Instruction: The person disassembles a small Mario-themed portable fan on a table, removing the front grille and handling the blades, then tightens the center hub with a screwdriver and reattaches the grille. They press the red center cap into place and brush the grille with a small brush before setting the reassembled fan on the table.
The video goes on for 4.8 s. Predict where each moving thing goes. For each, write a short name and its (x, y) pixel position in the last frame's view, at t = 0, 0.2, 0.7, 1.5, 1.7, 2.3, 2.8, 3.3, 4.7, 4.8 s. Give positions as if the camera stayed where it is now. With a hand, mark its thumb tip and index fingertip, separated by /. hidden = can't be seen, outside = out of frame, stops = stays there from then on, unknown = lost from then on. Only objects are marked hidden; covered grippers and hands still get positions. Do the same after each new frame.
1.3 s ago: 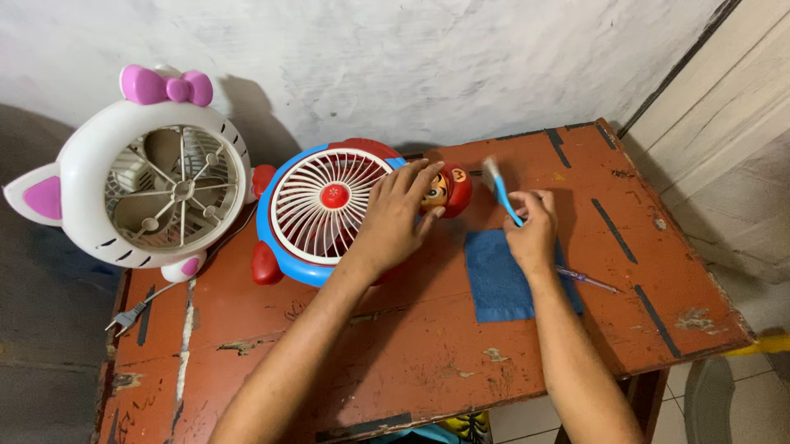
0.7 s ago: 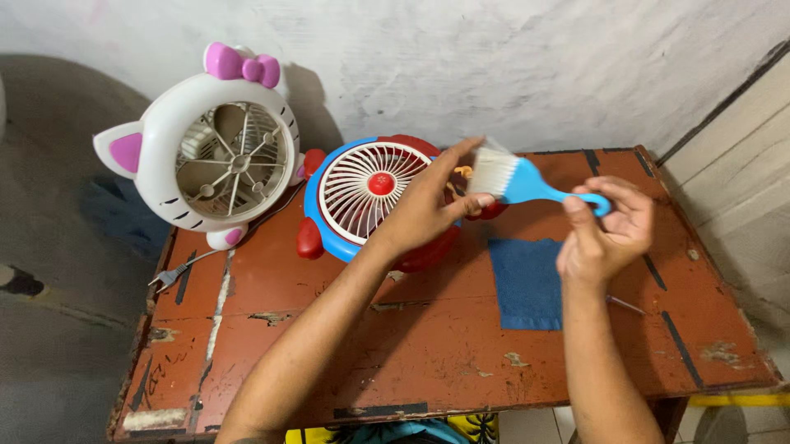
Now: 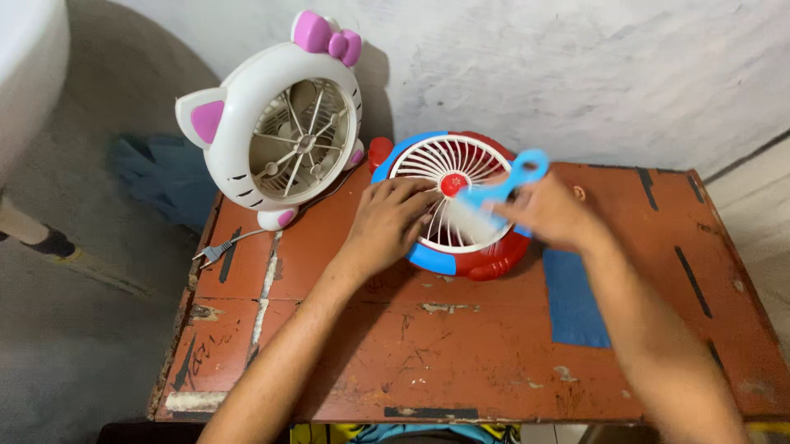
small blue brush with white bristles: (491, 197) (539, 145) (558, 123) (517, 160) (544, 150) (488, 205) (479, 205) (529, 163) (523, 166) (520, 167)
left hand: (427, 219)/(439, 194) (432, 221)/(442, 195) (432, 224)/(443, 197) (436, 205)/(433, 171) (461, 214)/(441, 169) (423, 217)/(456, 143) (423, 215)/(452, 138) (464, 204)/(422, 145) (436, 223)/(458, 169) (435, 222)/(457, 170)
right hand: (489, 198)/(485, 184) (524, 164)/(534, 157) (542, 145)/(549, 136) (513, 164)/(513, 151) (536, 153)/(536, 145) (490, 205)/(490, 189) (474, 219)/(470, 204) (522, 169)/(525, 161) (519, 170)/(517, 164) (514, 176)/(512, 168)

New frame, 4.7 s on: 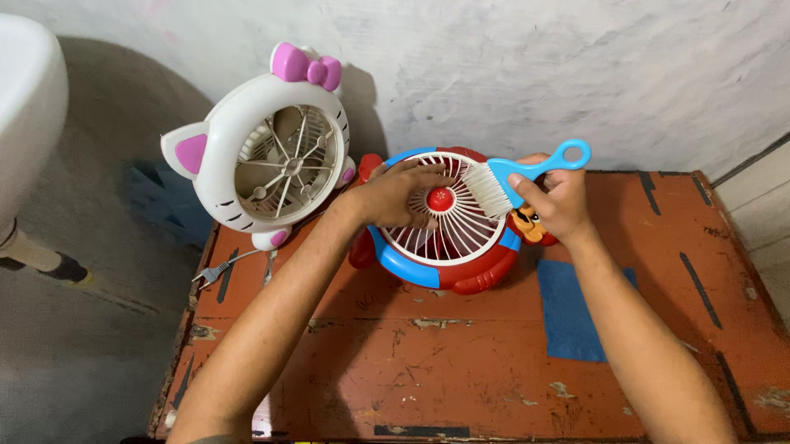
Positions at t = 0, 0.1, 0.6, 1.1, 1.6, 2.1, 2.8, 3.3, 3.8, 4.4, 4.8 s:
small blue brush with white bristles: (516, 175) (513, 177) (490, 186) (530, 162) (527, 171) (516, 152) (546, 153) (532, 189) (566, 270) (568, 307) (568, 307)
left hand: (433, 235)/(453, 181) (431, 235)/(451, 182) (428, 235)/(456, 189) (442, 229)/(458, 189) (445, 244)/(459, 181) (428, 244)/(464, 155) (428, 228)/(465, 152) (429, 225)/(430, 178) (442, 233)/(443, 190) (416, 242)/(414, 196) (389, 240)/(382, 192)
right hand: (512, 179)/(510, 173) (507, 186)/(505, 178) (489, 204)/(495, 191) (521, 169)/(524, 164) (520, 171)/(520, 169) (499, 163)/(509, 150) (535, 161)/(541, 152) (528, 201)/(519, 167) (580, 288)/(563, 254) (531, 231)/(537, 182) (500, 233)/(500, 187)

